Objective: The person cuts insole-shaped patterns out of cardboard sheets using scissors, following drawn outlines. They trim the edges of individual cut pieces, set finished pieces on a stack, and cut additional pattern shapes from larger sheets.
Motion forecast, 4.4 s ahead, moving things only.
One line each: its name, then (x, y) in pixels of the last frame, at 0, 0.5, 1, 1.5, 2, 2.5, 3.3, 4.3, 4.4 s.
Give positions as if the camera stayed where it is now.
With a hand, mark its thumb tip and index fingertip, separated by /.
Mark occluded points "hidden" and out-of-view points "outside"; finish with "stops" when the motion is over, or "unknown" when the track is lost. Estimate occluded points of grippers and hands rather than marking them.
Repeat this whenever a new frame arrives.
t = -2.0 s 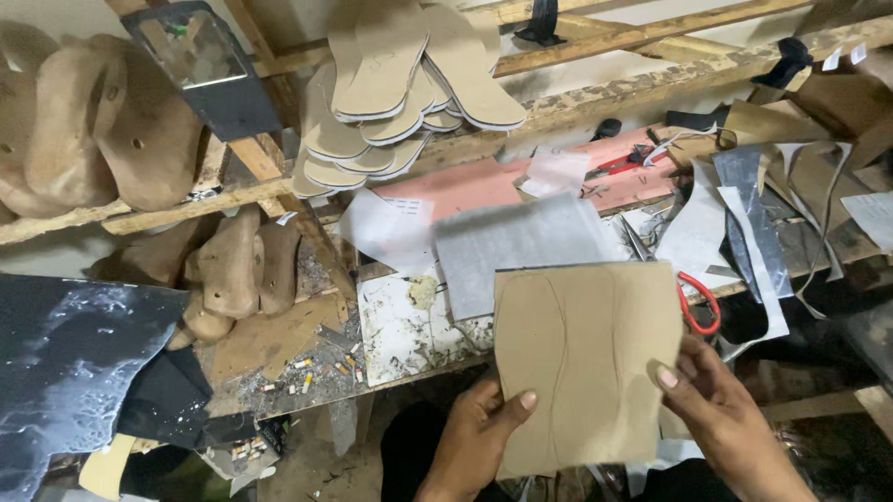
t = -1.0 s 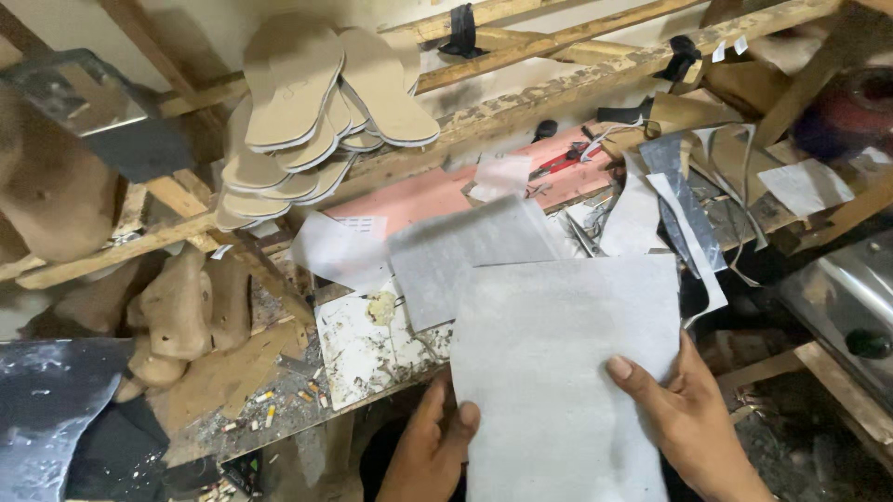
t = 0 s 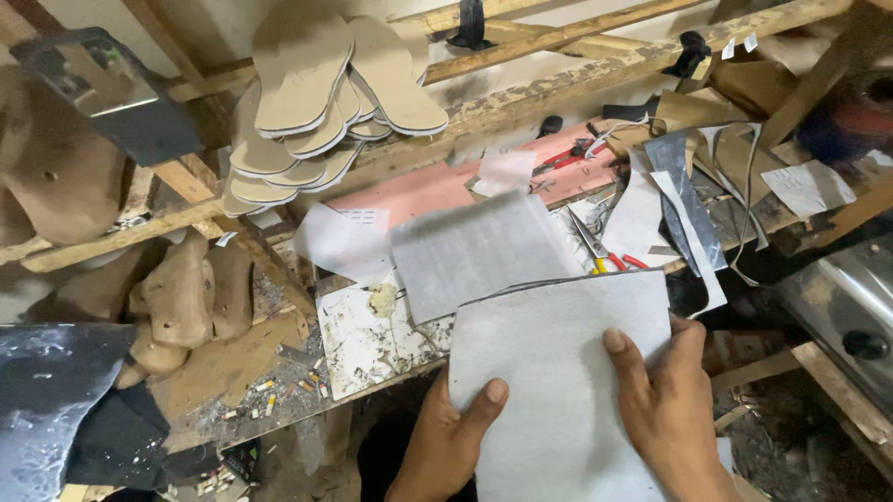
tan cardboard sheet with insole outlines and grey back: (561, 393) (568, 361) (524, 334) (488, 312) (472, 314) (486, 324) (545, 395) (545, 412) (543, 413)
left hand: (496, 378)/(494, 345) (499, 378)/(501, 358) (500, 375)/(481, 342) (462, 370)/(478, 344) (457, 358)/(440, 338) (462, 362)/(444, 337) (461, 357)/(467, 337) stops
right hand: (616, 335)/(660, 325) (691, 294)/(652, 300) (597, 359)/(592, 333) (516, 413)/(502, 345) (574, 382)/(582, 363) (591, 376)/(580, 367) (623, 372)/(597, 356) (640, 366)/(603, 358) (632, 356)/(599, 353)

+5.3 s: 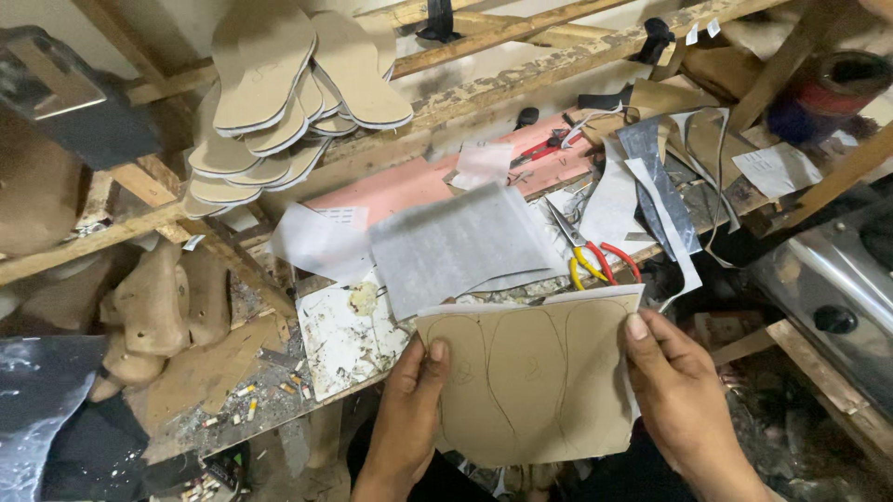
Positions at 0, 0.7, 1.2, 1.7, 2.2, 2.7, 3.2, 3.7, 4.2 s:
tan cardboard sheet with insole outlines and grey back: (530, 376) (532, 402) (542, 408) (555, 395) (554, 348) (503, 301) (496, 328) (547, 364) (530, 352)
left hand: (439, 346)/(457, 328) (444, 353)/(457, 339) (471, 355)/(469, 327) (486, 362)/(496, 346) (463, 365)/(447, 316) (429, 349)/(407, 309) (433, 367)/(433, 332) (439, 403)/(465, 364) (434, 388)/(449, 333)
right hand: (636, 319)/(608, 317) (598, 347)/(594, 331) (594, 345)/(583, 306) (614, 315)/(596, 310) (657, 295)/(617, 289) (609, 357)/(576, 325) (608, 373)/(577, 345) (635, 329)/(608, 309) (630, 351)/(614, 331)

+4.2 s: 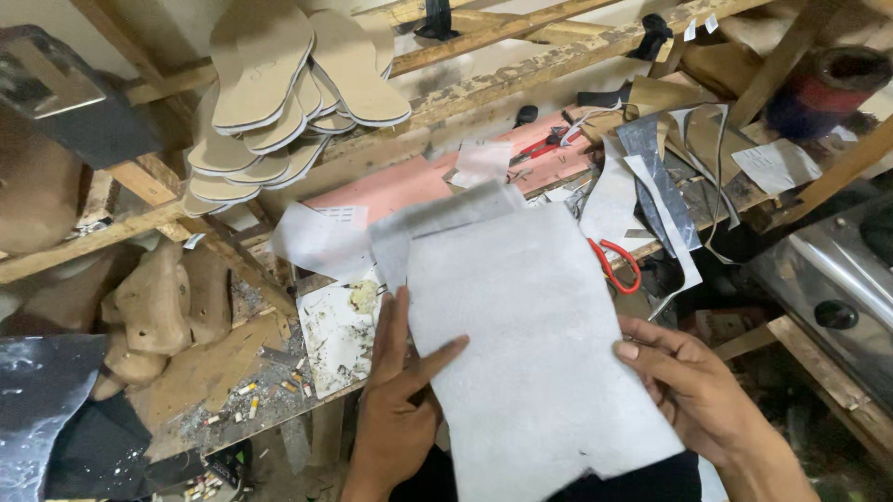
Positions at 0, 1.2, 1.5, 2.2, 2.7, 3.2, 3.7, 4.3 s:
tan cardboard sheet with insole outlines and grey back: (530, 349) (496, 315) (551, 281) (582, 304) (590, 33) stops
layered tan cardboard sheet with insole outlines and grey back: (433, 223) (433, 223) (433, 223) (433, 223) (433, 223) (443, 244) (444, 243) (475, 221)
grey sheet: (520, 271) (520, 271) (520, 271) (520, 271) (520, 271) (520, 271) (520, 271) (438, 275)
left hand: (434, 385)/(448, 330) (445, 334)/(450, 312) (584, 442)/(580, 375) (435, 369)/(444, 338) (362, 408)/(375, 388) (428, 376)/(407, 343) (404, 281)/(383, 251) (449, 284)/(411, 250)
right hand: (630, 347)/(614, 328) (637, 305)/(630, 267) (619, 371)/(590, 337) (689, 328)/(662, 312) (596, 106)/(575, 117) (517, 253)/(543, 220) (509, 304)/(512, 248) (501, 276)/(486, 228)

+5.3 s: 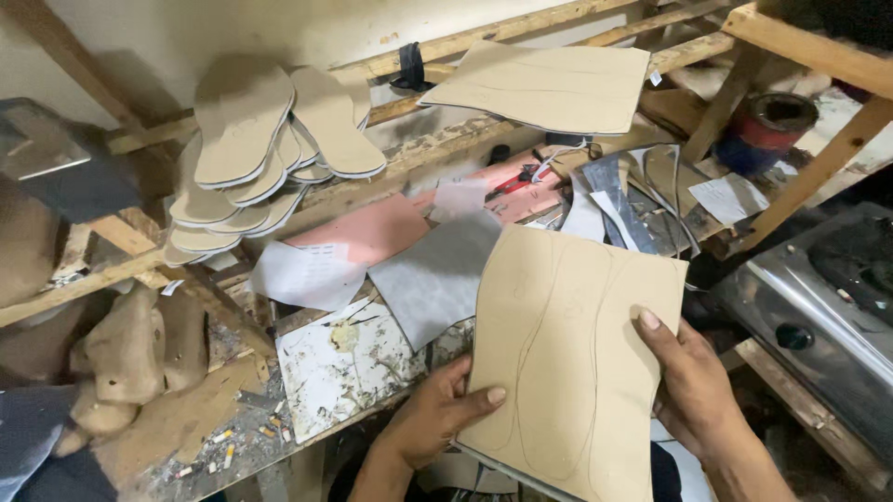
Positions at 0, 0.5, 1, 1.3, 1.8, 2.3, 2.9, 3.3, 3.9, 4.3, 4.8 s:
layered tan cardboard sheet with insole outlines and grey back: (572, 356) (447, 332) (417, 345) (393, 346) (475, 402) (500, 409) (445, 339) (474, 299) (463, 273) (466, 275) (470, 283)
scissors with red and yellow handles: (548, 220) (548, 220) (563, 281) (583, 309) (631, 322) (583, 278) (575, 421) outside (579, 490) (583, 486) (587, 491)
left hand: (490, 379)/(507, 354) (437, 417)/(413, 369) (405, 413)/(388, 381) (418, 410)/(404, 384) (375, 400)/(427, 374) (454, 473)/(459, 433) (464, 422)/(442, 385) (491, 418)/(467, 374) (504, 407)/(455, 346) (501, 412)/(456, 349) (508, 413)/(464, 354)
right hand: (650, 321)/(624, 318) (523, 403)/(511, 373) (578, 318)/(586, 295) (570, 354)/(580, 335) (604, 386)/(594, 354) (593, 313)/(595, 271) (534, 467)/(527, 457) (541, 483)/(527, 497) outside/(531, 460) outside/(549, 452) outside/(550, 464)

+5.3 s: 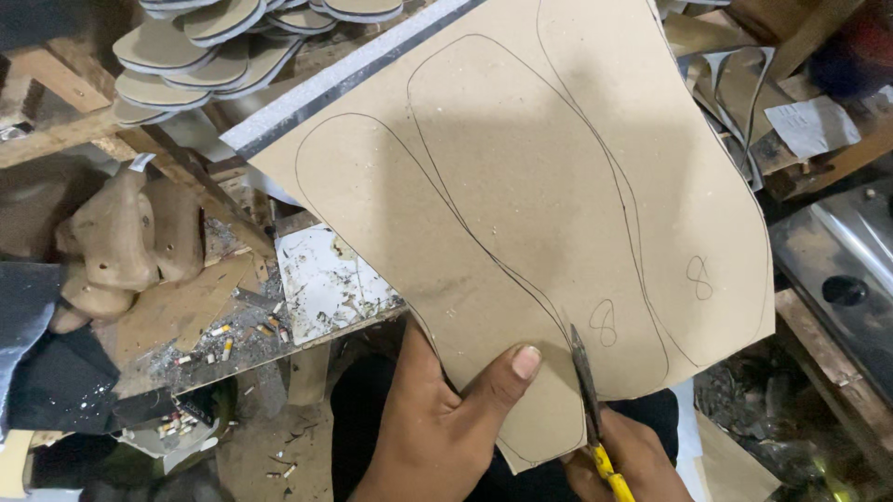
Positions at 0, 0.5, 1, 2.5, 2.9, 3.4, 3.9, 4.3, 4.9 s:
layered tan cardboard sheet with insole outlines and grey back: (530, 209) (541, 220) (536, 241) (546, 243) (544, 247) (569, 269) (568, 277) (575, 291) (582, 298)
scissors with red and yellow handles: (593, 418) (592, 422) (589, 423) (558, 359) (556, 364) (570, 373) (558, 341) (573, 356) (576, 370)
left hand: (525, 354)/(483, 275) (519, 353)/(477, 266) (508, 339)/(489, 285) (500, 267)/(506, 250) (489, 253)/(493, 239) (513, 291)/(515, 269) (504, 276)/(504, 253) (518, 290)/(521, 275) (517, 284)/(521, 282)
right hand: (568, 458)/(557, 408) (584, 447)/(577, 437) (578, 451)/(566, 422) (550, 390)/(533, 367) (535, 394)/(523, 364) (529, 386)/(517, 330) (534, 395)/(524, 360) (537, 401)/(526, 336) (546, 398)/(530, 334)

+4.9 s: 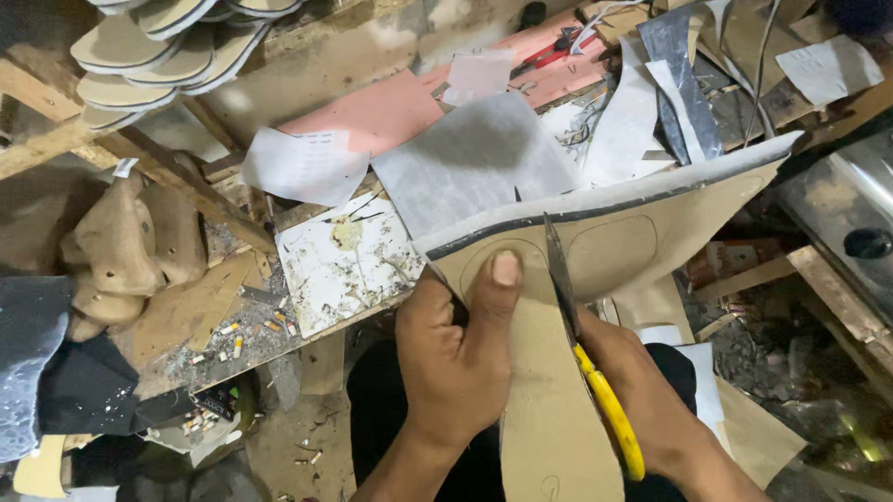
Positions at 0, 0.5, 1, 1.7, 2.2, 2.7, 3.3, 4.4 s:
layered tan cardboard sheet with insole outlines and grey back: (575, 272) (579, 282) (576, 294) (548, 300) (560, 295) (634, 292) stops
scissors with red and yellow handles: (578, 346) (588, 348) (607, 354) (641, 360) (653, 351) (582, 343) (612, 347) (648, 384)
cardboard insole piece marked 8: hidden hidden hidden hidden hidden (309, 319) (295, 263) (355, 127)
left hand: (504, 263)/(512, 260) (522, 272)/(529, 275) (533, 285)/(544, 279) (544, 304)/(540, 305) (501, 278)/(537, 254) (529, 260)/(521, 254) (557, 258)/(555, 243) (574, 303)/(572, 268)
right hand: (548, 376)/(529, 312) (575, 377)/(562, 343) (577, 382)/(558, 330) (635, 400)/(636, 379) (645, 375)/(661, 355) (542, 358)/(536, 350) (571, 361)/(571, 348) (625, 408)/(615, 387)

